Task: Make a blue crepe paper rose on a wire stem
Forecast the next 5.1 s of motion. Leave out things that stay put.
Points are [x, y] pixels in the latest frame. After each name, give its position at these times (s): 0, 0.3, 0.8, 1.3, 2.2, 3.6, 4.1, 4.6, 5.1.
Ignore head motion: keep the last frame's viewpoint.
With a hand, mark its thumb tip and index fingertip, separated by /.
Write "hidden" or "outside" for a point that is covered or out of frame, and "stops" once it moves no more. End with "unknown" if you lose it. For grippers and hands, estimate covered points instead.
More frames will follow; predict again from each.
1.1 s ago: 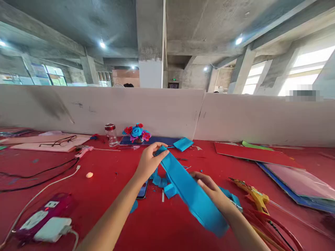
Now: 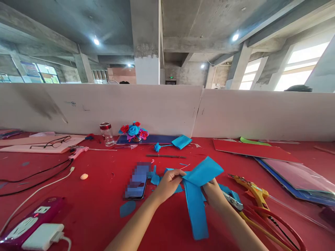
blue crepe paper strip: [196, 194] [193, 195] [194, 186] [194, 188] [191, 189] [206, 202] [202, 203] [199, 201] [175, 203]
blue paper rose bud on wire stem: [169, 172] [169, 172] [169, 172] [169, 172] [169, 172] hidden hidden [184, 164] [187, 157]
left hand: [186, 175]/[191, 179] [183, 170]/[187, 164] [190, 176]/[188, 184] [194, 187]/[185, 189] [191, 189]/[182, 189] [178, 171]/[178, 170] [184, 166]/[183, 161] [182, 152]/[182, 157] [175, 166]/[175, 169]
right hand: [194, 175]/[198, 180] [199, 170]/[199, 174] [204, 168]/[204, 170] [204, 168]/[204, 171] [203, 167]/[200, 168] [201, 171]/[203, 177] [199, 172]/[201, 179] [200, 169]/[202, 177] [188, 177]/[189, 182]

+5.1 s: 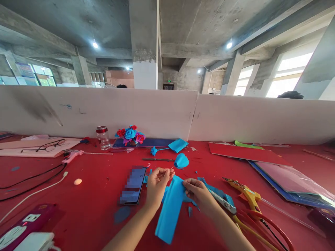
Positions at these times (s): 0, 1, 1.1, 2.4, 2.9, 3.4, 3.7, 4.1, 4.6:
blue crepe paper strip: [171, 208] [181, 200] [182, 203] [197, 163] [190, 176] [182, 189] [171, 191] [170, 192] [166, 191]
blue paper rose bud on wire stem: [181, 162] [194, 166] [192, 165] [174, 126] [175, 137] [175, 147] [166, 157] [171, 159] [169, 158]
left hand: [171, 170]/[170, 173] [176, 179]/[178, 171] [180, 179]/[180, 175] [184, 141]/[182, 141] unknown
right hand: [184, 181]/[185, 186] [189, 176]/[190, 179] [189, 177]/[189, 179] [168, 192]/[179, 211] unknown

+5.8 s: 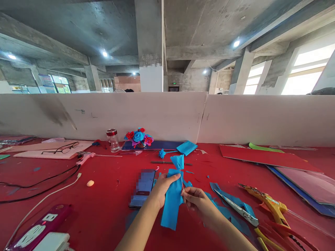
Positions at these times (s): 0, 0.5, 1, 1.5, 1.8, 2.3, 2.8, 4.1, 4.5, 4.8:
blue crepe paper strip: [172, 199] [173, 210] [179, 211] [184, 214] [184, 215] [181, 211] [179, 211] [178, 214] stops
blue paper rose bud on wire stem: [178, 162] [185, 171] [182, 170] [181, 170] [181, 170] [181, 169] [177, 168] [185, 170] [186, 171] [188, 173]
left hand: [181, 173]/[177, 180] [187, 183]/[186, 186] [188, 181]/[187, 184] [188, 181]/[186, 186] [187, 181]/[186, 186] [186, 181]/[185, 186] [185, 180]/[182, 187] [188, 183]/[185, 189] [189, 183]/[184, 190] [189, 185]/[180, 193]
right hand: [182, 193]/[182, 197] [184, 187]/[183, 187] [189, 185]/[188, 185] [189, 186]/[186, 185] [189, 185]/[186, 185] [188, 184]/[188, 192] [188, 184]/[187, 191] [188, 185]/[188, 194] stops

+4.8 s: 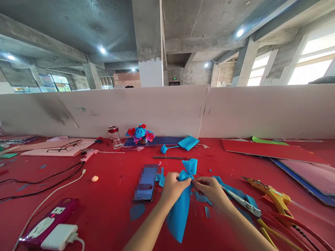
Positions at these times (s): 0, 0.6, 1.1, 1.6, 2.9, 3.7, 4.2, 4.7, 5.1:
blue crepe paper strip: [180, 208] [180, 208] [179, 208] [190, 210] [186, 213] stops
left hand: [191, 179]/[183, 186] [191, 176]/[185, 183] [191, 176]/[187, 183] [194, 177]/[188, 188] [194, 176]/[189, 187] [194, 174]/[192, 185] [195, 175]/[190, 186] [195, 174]/[194, 183] [194, 174]/[193, 184]
right hand: [190, 179]/[191, 188] [192, 178]/[191, 187] [192, 179]/[192, 188] [195, 181]/[198, 189] [195, 181]/[193, 187] [195, 179]/[195, 186] [196, 178]/[192, 185] stops

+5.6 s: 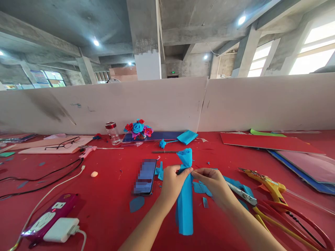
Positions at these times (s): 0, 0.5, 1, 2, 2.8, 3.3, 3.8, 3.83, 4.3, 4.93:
blue crepe paper strip: [185, 202] [183, 202] [185, 199] [184, 200] [183, 202] [181, 202] [178, 198] [178, 198] [179, 197] [177, 193]
blue paper rose bud on wire stem: [185, 158] [182, 157] [182, 158] [187, 158] [189, 160] [189, 161] [192, 163] [192, 163] [194, 160] [193, 159]

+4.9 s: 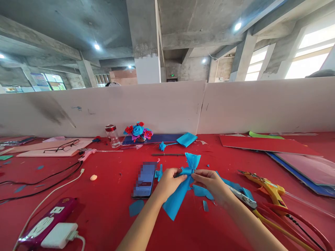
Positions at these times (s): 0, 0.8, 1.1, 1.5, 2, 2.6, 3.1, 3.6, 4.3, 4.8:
blue crepe paper strip: [177, 196] [177, 193] [178, 193] [185, 178] [182, 197] [187, 194] [190, 171] [187, 184] [186, 198] [183, 198]
blue paper rose bud on wire stem: [193, 162] [197, 163] [195, 162] [195, 163] [195, 162] [198, 162] [204, 159] [202, 157] [193, 160] [189, 160]
left hand: [188, 175]/[188, 177] [187, 183]/[185, 185] [191, 181]/[191, 183] [190, 183]/[183, 188] [196, 176]/[195, 180] [197, 176]/[197, 184] [194, 177]/[197, 180] [192, 172]/[190, 170] [195, 175]/[187, 185] [193, 174]/[191, 180]
right hand: [192, 174]/[190, 176] [193, 173]/[194, 178] [193, 174]/[193, 178] [191, 173]/[191, 179] [192, 173]/[192, 178] [194, 173]/[195, 178] [198, 168]/[200, 173] [198, 167]/[197, 173] [193, 171]/[190, 172] [193, 173]/[190, 173]

